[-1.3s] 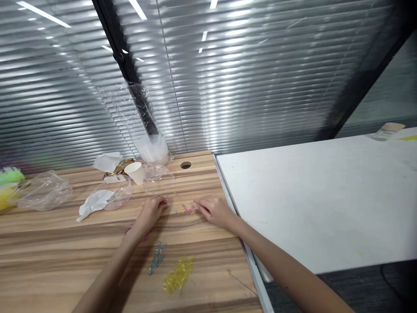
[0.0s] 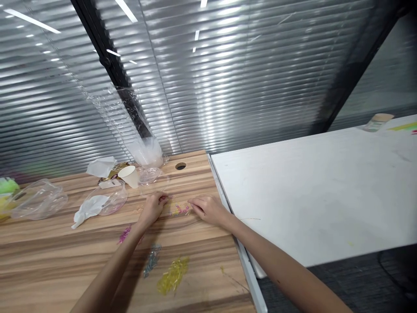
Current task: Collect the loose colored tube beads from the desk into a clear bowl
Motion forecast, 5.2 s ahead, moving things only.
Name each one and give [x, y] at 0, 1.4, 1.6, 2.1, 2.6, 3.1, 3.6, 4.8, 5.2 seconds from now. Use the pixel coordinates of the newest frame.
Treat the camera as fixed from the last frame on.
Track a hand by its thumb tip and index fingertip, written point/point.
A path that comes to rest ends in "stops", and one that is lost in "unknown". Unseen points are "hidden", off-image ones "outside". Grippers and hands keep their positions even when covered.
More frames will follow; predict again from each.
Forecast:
yellow tube bead: [170, 198] [171, 205] [167, 210] [176, 228] [185, 259] hidden hidden hidden hidden
pale blue tube bead: hidden hidden hidden hidden [171, 214] [171, 216] [171, 215] [167, 222] [166, 222]
left hand: [167, 198]/[169, 197] [170, 204]/[171, 205] [166, 209]/[167, 211] [172, 228]/[176, 232] [183, 258]/[183, 267] [169, 215]/[170, 208] [172, 214]/[170, 216] [165, 221]/[165, 225] [165, 221]/[164, 227]

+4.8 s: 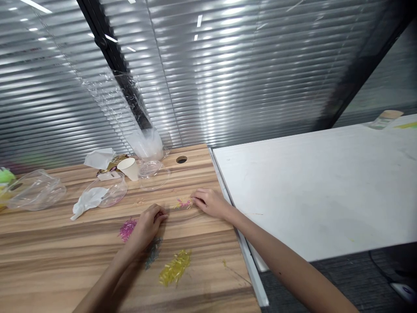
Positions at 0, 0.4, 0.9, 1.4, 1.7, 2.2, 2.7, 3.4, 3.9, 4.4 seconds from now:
pale blue tube bead: [167, 216] [167, 215] [165, 214] [165, 213] [165, 214] [165, 214] [165, 213] [158, 212] stops
left hand: [166, 214]/[166, 219] [166, 214]/[165, 220] [165, 213]/[164, 217] [164, 212]/[163, 216] [165, 213]/[163, 216] [165, 213]/[163, 217] [165, 213]/[163, 217] [157, 212]/[155, 213] stops

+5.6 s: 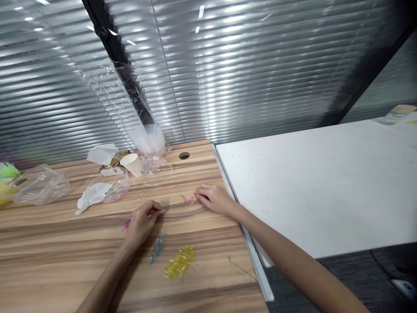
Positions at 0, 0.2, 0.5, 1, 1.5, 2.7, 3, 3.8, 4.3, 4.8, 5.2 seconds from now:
left hand: [163, 210]/[161, 212] [164, 211]/[162, 213] [167, 212]/[166, 215] [168, 212]/[167, 216] [169, 212]/[168, 215] [159, 207]/[158, 209] [157, 206]/[156, 209] [160, 207]/[159, 208] [162, 208]/[161, 209] [166, 211]/[165, 213] [170, 213]/[169, 215]

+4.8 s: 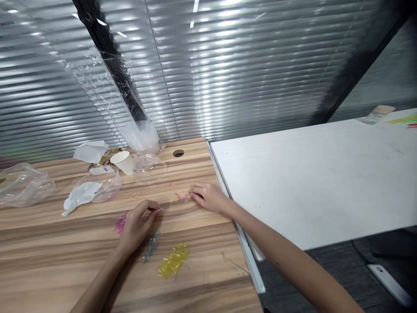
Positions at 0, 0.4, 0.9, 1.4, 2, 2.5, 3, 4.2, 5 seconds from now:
pale blue tube bead: [161, 210] [165, 212] [167, 214] stops
left hand: [160, 210]/[158, 212] [164, 212]/[163, 214] [165, 214]/[165, 216] stops

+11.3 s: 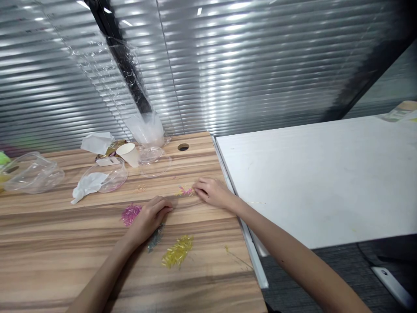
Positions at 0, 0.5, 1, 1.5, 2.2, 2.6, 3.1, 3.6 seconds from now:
pale blue tube bead: [173, 209] [173, 208] [173, 209] [171, 208] [173, 208] [173, 208] [171, 206] [153, 199]
left hand: [170, 207]/[172, 211] [170, 208]/[172, 210] [169, 207]/[171, 212] [167, 205]/[169, 211] [168, 206]/[170, 211] [168, 206]/[171, 211] [168, 205]/[169, 209] [153, 196]/[151, 196]

